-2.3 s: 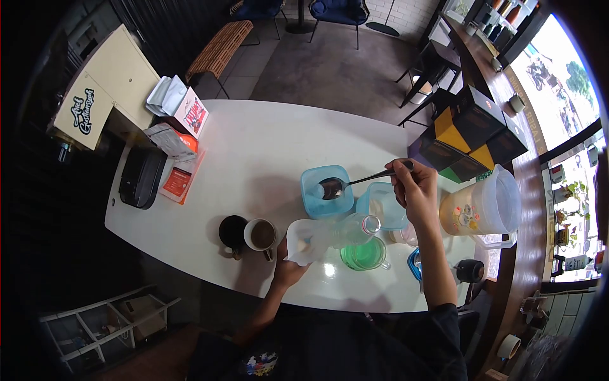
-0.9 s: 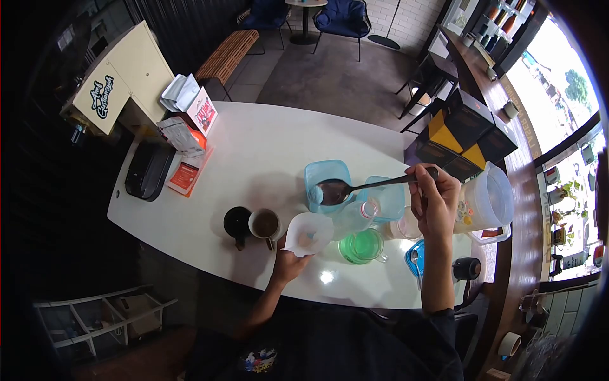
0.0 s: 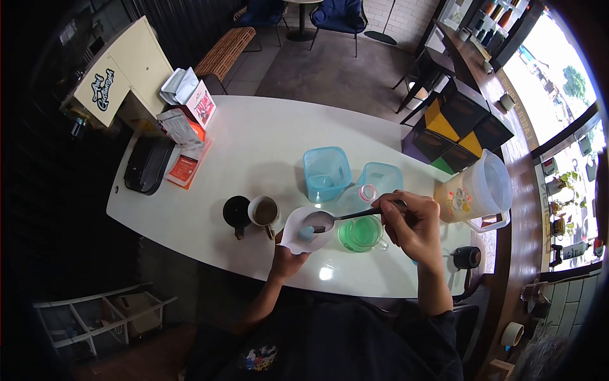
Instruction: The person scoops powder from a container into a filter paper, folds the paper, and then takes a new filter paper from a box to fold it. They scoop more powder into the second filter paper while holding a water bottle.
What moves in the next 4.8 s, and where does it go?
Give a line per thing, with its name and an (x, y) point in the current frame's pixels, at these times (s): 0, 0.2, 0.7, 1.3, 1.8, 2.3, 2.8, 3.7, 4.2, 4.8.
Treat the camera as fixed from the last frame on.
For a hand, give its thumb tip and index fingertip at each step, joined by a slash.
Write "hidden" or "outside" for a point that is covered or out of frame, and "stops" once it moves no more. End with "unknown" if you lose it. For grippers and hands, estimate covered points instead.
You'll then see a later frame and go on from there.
large metal spoon: (350, 215) (354, 215) (422, 184) (390, 190) (391, 196) stops
white cone filter paper: (306, 231) (307, 231) (307, 231) (306, 236) (329, 249) (344, 268) (366, 255) (359, 298) (370, 353) outside
clear plastic bottle: (354, 200) (354, 200) (354, 200) (354, 200) (354, 200) (354, 200) (354, 228) (338, 275) (346, 332) (368, 378)
left hand: (317, 243)/(308, 220) (317, 241)/(311, 218) (317, 241)/(311, 225) (321, 246)/(315, 232) (329, 268)/(331, 245) (337, 296)/(345, 247) (337, 242)/(348, 210) (335, 286)/(347, 252) (332, 334)/(359, 308) (348, 372)/(380, 354)
right hand: (384, 203)/(377, 207) (392, 200)/(382, 204) (481, 191)/(466, 188) (405, 188)/(403, 186) (360, 281)/(367, 251) (328, 280)/(339, 259) (349, 259)/(359, 245) (338, 294)/(368, 283) (350, 342)/(377, 340) (358, 378)/outside

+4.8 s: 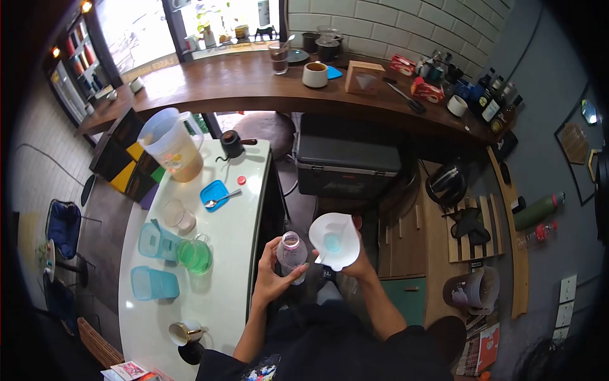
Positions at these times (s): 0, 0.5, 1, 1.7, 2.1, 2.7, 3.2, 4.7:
white cone filter paper: (335, 240) (392, 209) (417, 194) (389, 199) (377, 188) (341, 180) (271, 190) (220, 226)
clear plastic bottle: (292, 255) (357, 211) (386, 192) (374, 185) (358, 184) (307, 196) (235, 226) (192, 257)
left hand: (307, 268)/(285, 238) (355, 234)/(339, 203) (379, 220)/(366, 190) (369, 214)/(358, 184) (356, 213)/(344, 183) (319, 221)/(302, 197) (269, 235)/(246, 219) (235, 252)/(209, 236)
right hand: (320, 254)/(327, 223) (370, 225)/(381, 194) (403, 202)/(408, 185) (377, 205)/(390, 179) (364, 204)/(374, 167) (334, 202)/(328, 171) (276, 206)/(258, 190) (228, 226)/(203, 220)

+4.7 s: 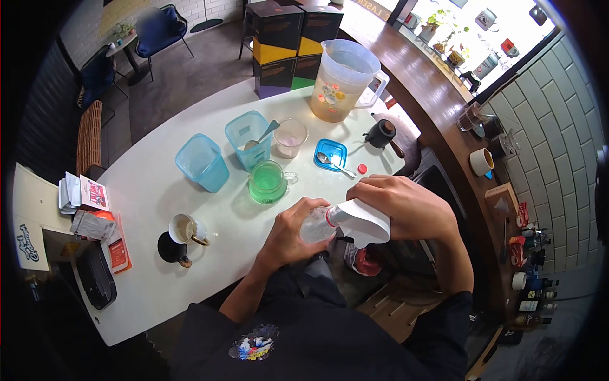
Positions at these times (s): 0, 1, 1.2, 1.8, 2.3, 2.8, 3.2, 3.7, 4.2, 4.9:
white cone filter paper: (363, 222) (365, 223) (366, 220) (389, 210) (383, 212) (412, 182) (451, 205) (494, 233) (517, 254) (514, 239)
clear plastic bottle: (318, 225) (328, 223) (327, 224) (328, 223) (331, 222) (299, 192) (338, 178) (433, 184) (455, 199) (458, 203)
left hand: (330, 238)/(327, 205) (343, 237)/(334, 200) (343, 238)/(334, 201) (342, 238)/(337, 201) (345, 240)/(340, 201) (310, 188)/(300, 155) (340, 168)/(341, 141) (431, 162)/(437, 155) (456, 174)/(462, 182) (461, 180)/(462, 193)
right hand: (369, 229)/(355, 200) (386, 215)/(372, 196) (383, 222)/(362, 191) (389, 231)/(372, 178) (383, 236)/(368, 180) (387, 202)/(392, 176) (426, 217)/(436, 196) (477, 241)/(489, 228) (506, 256)/(514, 255) (507, 240)/(512, 240)

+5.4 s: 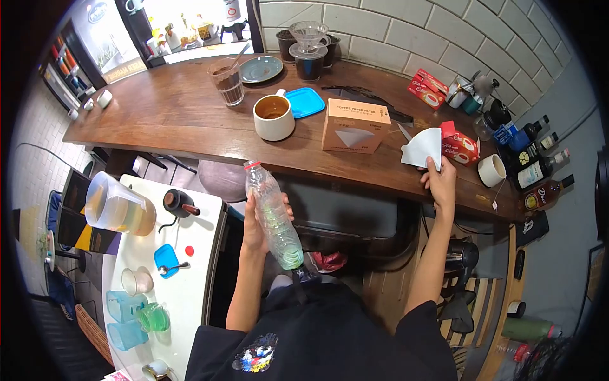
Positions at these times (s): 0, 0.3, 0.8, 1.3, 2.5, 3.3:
white cone filter paper: (424, 150) (414, 160) stops
clear plastic bottle: (274, 216) (263, 217) (229, 241) (183, 285) (150, 320) (156, 284)
left hand: (244, 194)/(276, 187) (228, 196)/(264, 186) (218, 248)/(215, 217) (173, 338)/(169, 324) (141, 318)/(140, 297) (170, 282)/(148, 273)
right hand: (426, 157)/(425, 159) (434, 161)/(449, 162) (245, 273)/(232, 244) (188, 303)/(178, 285) (181, 306)/(171, 283) (195, 210)/(169, 193)

